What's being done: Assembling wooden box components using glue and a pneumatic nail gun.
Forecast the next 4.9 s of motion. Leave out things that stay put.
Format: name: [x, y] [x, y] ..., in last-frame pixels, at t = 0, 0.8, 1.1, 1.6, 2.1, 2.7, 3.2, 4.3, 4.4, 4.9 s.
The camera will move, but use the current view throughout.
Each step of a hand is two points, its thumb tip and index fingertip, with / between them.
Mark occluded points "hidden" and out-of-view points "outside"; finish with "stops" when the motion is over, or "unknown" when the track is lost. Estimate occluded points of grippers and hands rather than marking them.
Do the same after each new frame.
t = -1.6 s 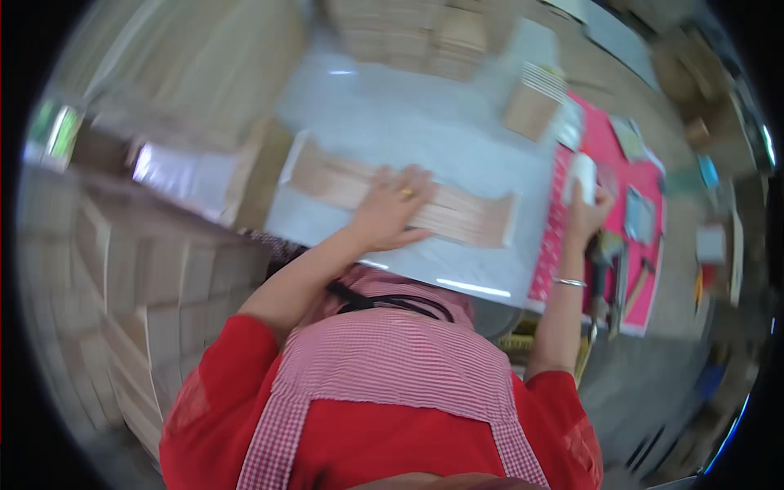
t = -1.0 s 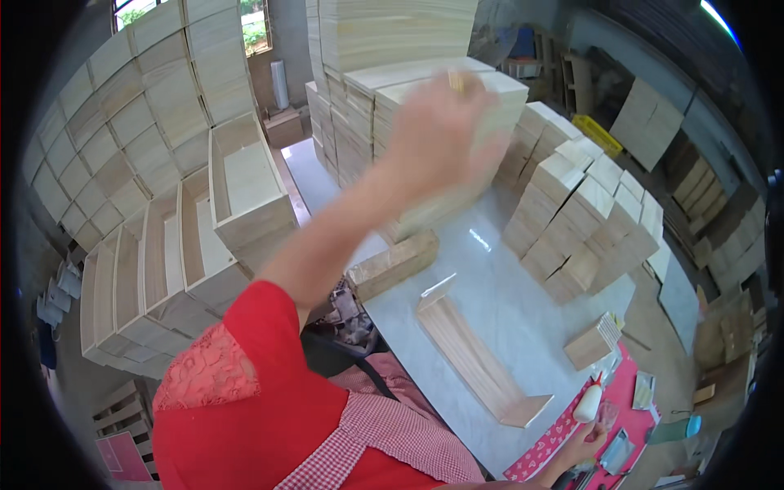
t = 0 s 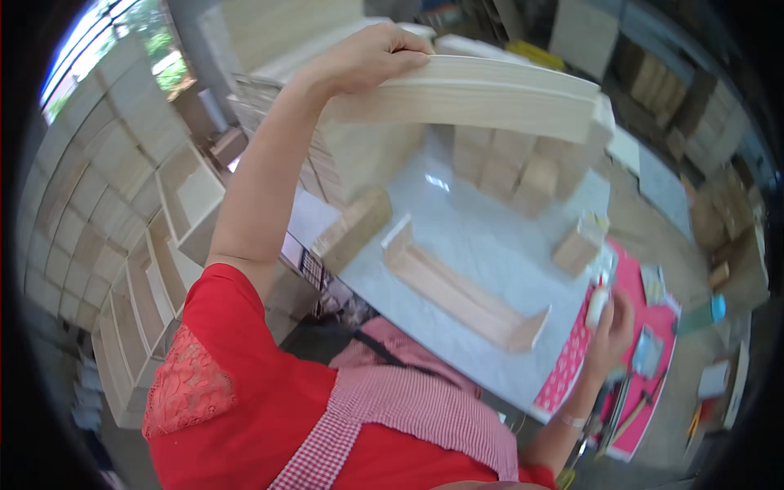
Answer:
wooden box frame: [461, 294] [461, 294] [461, 294] [461, 294] [518, 320] [516, 323] [516, 323] [470, 291] stops
long wooden side board: [466, 94] [532, 229] [514, 238] [468, 240] [455, 277] [472, 278] [474, 277] [473, 279] [474, 280] [468, 276]
left hand: [422, 59]/[424, 59] [537, 306]/[584, 257] [566, 340]/[608, 291] [529, 332]/[561, 285] [490, 340]/[526, 293] stops
right hand: [608, 303]/[615, 292] [598, 302]/[595, 292] [587, 327]/[585, 315] [547, 356]/[575, 328] [493, 346]/[527, 304] [489, 343]/[523, 305] [488, 342]/[523, 305] [490, 348]/[528, 318] [506, 332]/[540, 306] [527, 323]/[530, 307]

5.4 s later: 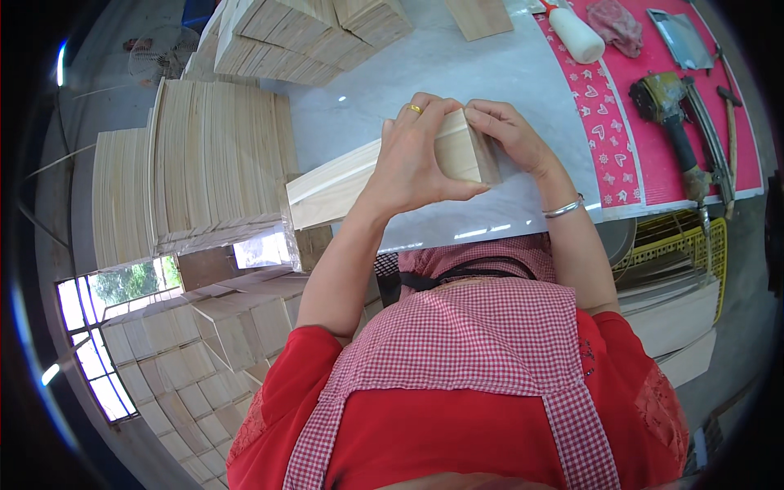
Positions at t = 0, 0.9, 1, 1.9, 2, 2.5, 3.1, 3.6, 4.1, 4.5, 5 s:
wooden box frame: [394, 175] [385, 185] [377, 186] [365, 217] [365, 216] [364, 215] [361, 218] [356, 219] [359, 217] [379, 207] [458, 177]
long wooden side board: [380, 169] [382, 172] [380, 174] [387, 159] [387, 158] [389, 157] [389, 161] [391, 165] [392, 167] [391, 164] [523, 108]
pneumatic nail gun: [674, 121] [674, 121] [674, 121] [626, 106] [589, 128] [546, 145] [525, 138] [509, 71] [508, 57] [622, 62] [657, 61]
left hand: [477, 188]/[460, 110] [483, 183]/[461, 107] [483, 182]/[462, 108] [499, 168]/[475, 93] [499, 169]/[476, 96] [502, 167]/[479, 99] [501, 165]/[469, 105] [504, 170]/[469, 113] [506, 176]/[471, 114] [445, 224]/[426, 200] [532, 187]/[514, 143]
right hand: [467, 113]/[466, 134] [498, 162]/[498, 103] [565, 123]/[577, 83] [653, 144]/[657, 118] [622, 164]/[622, 122] [591, 186]/[578, 124] [580, 173]/[556, 112] [553, 97]/[542, 56] [555, 94]/[548, 52] [648, 104]/[641, 59] [686, 105]/[693, 86]

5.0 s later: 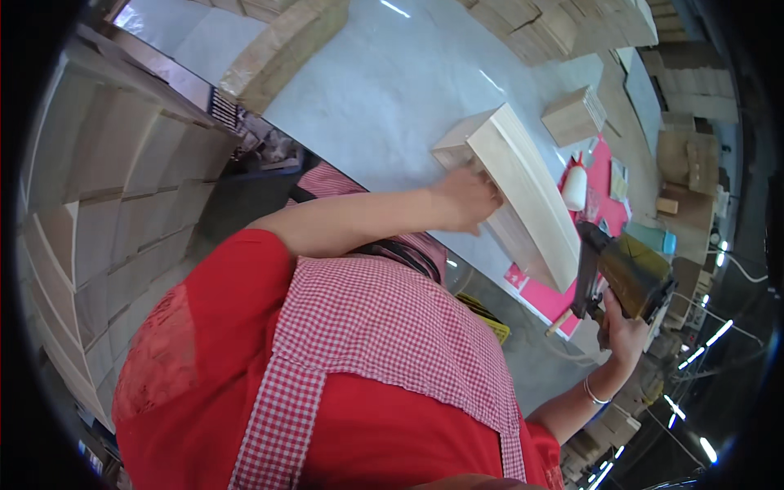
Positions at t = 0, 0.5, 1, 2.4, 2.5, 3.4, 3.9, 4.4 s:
wooden box frame: [505, 202] [501, 199] [487, 201] stops
long wooden side board: [530, 192] [533, 196] [514, 198] stops
pneumatic nail gun: [622, 273] [618, 246] [599, 207] [589, 182] [588, 182] [592, 180] [597, 184] [591, 179]
left hand: [478, 229]/[496, 196] [502, 110]/[504, 125] [487, 137]/[474, 144] [457, 197]/[497, 132] [455, 197]/[498, 132] [495, 137]/[499, 143] [464, 182]/[491, 131] [458, 199]/[497, 132]
right hand: [607, 291]/[614, 288] [597, 276]/[617, 250] [582, 253]/[599, 210] [569, 224]/[582, 186] [569, 221]/[581, 185] [574, 221]/[583, 191] [581, 226]/[586, 201] [574, 220]/[581, 192]

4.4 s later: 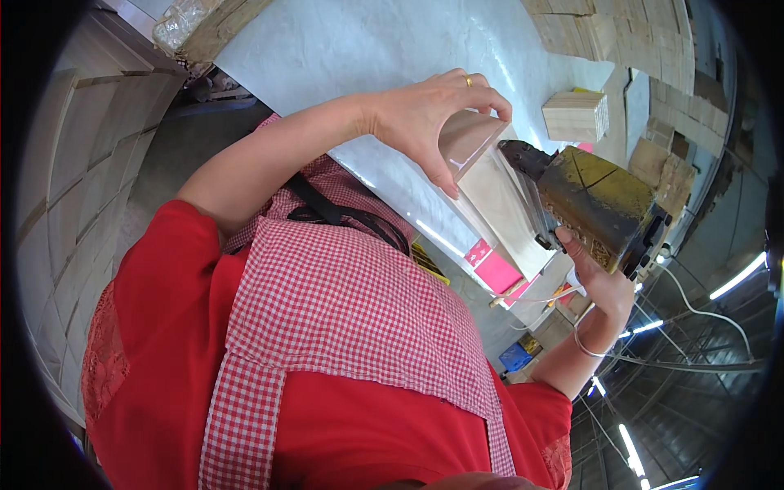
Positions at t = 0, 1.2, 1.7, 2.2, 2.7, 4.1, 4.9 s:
wooden box frame: [480, 198] [484, 203] [477, 212] [476, 212] [483, 216] [537, 178] [549, 200]
long wooden side board: [506, 206] [507, 209] [498, 224] [496, 221] [509, 228] [571, 175] [585, 208]
pneumatic nail gun: [588, 203] [600, 181] [565, 233] [575, 241] [584, 249] [531, 262] [531, 262]
left hand: [443, 185]/[504, 120] [438, 192]/[501, 118] [446, 131]/[477, 101] [452, 138]/[477, 101] [451, 133]/[476, 99] [470, 104]/[496, 42] [505, 259]/[548, 220]
right hand: [559, 238]/[573, 210] [572, 215]/[590, 192] [542, 264]/[565, 227] unknown

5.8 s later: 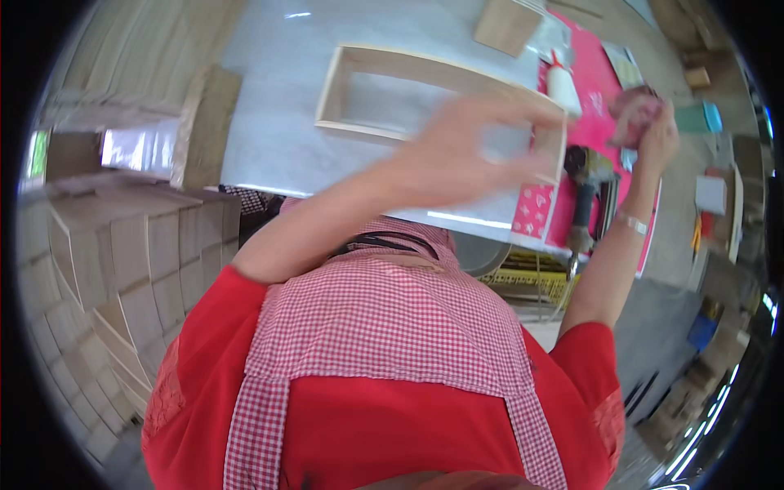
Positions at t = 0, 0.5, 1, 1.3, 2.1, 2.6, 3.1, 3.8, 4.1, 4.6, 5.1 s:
white glue bottle with red nozzle: [562, 89] [562, 89] [562, 89] [562, 89] [573, 87] [467, 124] [312, 153] [308, 118] [330, 77] [378, 74] [508, 116]
wooden box frame: [443, 108] [443, 108] [420, 109] [412, 115] [412, 120] [397, 119] [416, 112] [418, 117] stops
long wooden side board: [451, 77] [451, 77] [426, 73] [400, 163] [404, 161] [398, 157] [404, 154] [404, 157] stops
pink rag: [635, 115] [600, 109] stops
left hand: [541, 170]/[558, 122] [259, 109]/[292, 124] [229, 78]/[289, 54] [273, 54]/[309, 62] [219, 122]/[236, 138] [309, 151]/[297, 127] [319, 153]/[309, 133] [320, 156]/[310, 135] [320, 156]/[309, 136] [318, 157]/[308, 137] [311, 159]/[302, 140]
right hand: [664, 105]/[646, 100] [621, 144]/[603, 142] [626, 178]/[594, 143] [590, 120]/[549, 118] [561, 86]/[589, 96] [501, 136]/[535, 110] [366, 160]/[400, 103] [363, 125]/[391, 73] [368, 86]/[403, 41] [414, 83]/[455, 45] [523, 126]/[563, 106]

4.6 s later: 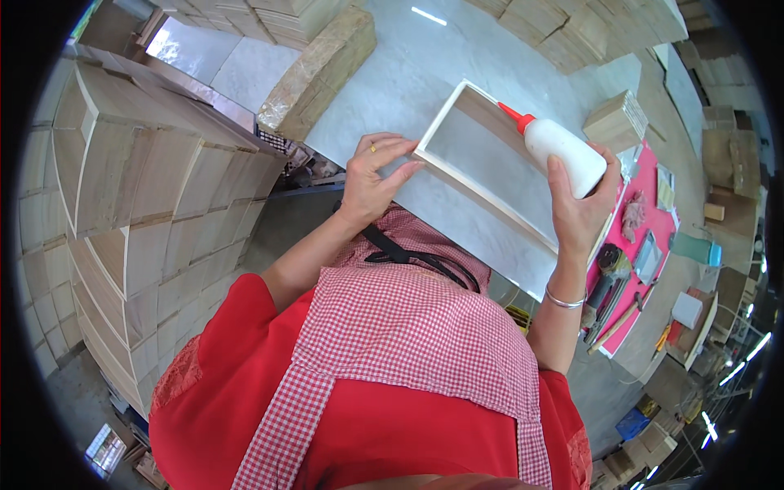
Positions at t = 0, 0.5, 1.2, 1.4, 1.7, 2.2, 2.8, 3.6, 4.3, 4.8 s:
white glue bottle with red nozzle: [561, 154] [610, 222] [632, 270] [629, 278] [617, 307] [544, 256] [521, 223] [596, 319] [626, 233] [623, 215]
wooden box frame: [508, 169] [509, 172] [508, 174] [508, 174] [509, 172] [517, 171] [519, 167] [512, 171] [505, 177] [491, 158]
long wooden side board: [490, 202] [486, 205] [484, 207] [485, 205] [488, 205] [489, 191] [485, 188] [490, 201] [482, 205] [470, 187]
left hand: [417, 168]/[417, 145] [405, 165]/[404, 143] [387, 155]/[389, 137] [388, 153]/[389, 135] [391, 151]/[390, 133] [408, 153]/[404, 134] [415, 157]/[413, 137] [396, 149]/[393, 132] [378, 149]/[378, 135] [361, 120]/[360, 109]
right hand: [551, 159]/[590, 144] [598, 221]/[629, 217] [623, 266]/[643, 268] [621, 272]/[640, 274] [609, 303]/[631, 303] [536, 257]/[575, 243] [512, 222]/[551, 201] [592, 315]/[614, 314] [616, 228]/[634, 241] [580, 376]/[583, 385]

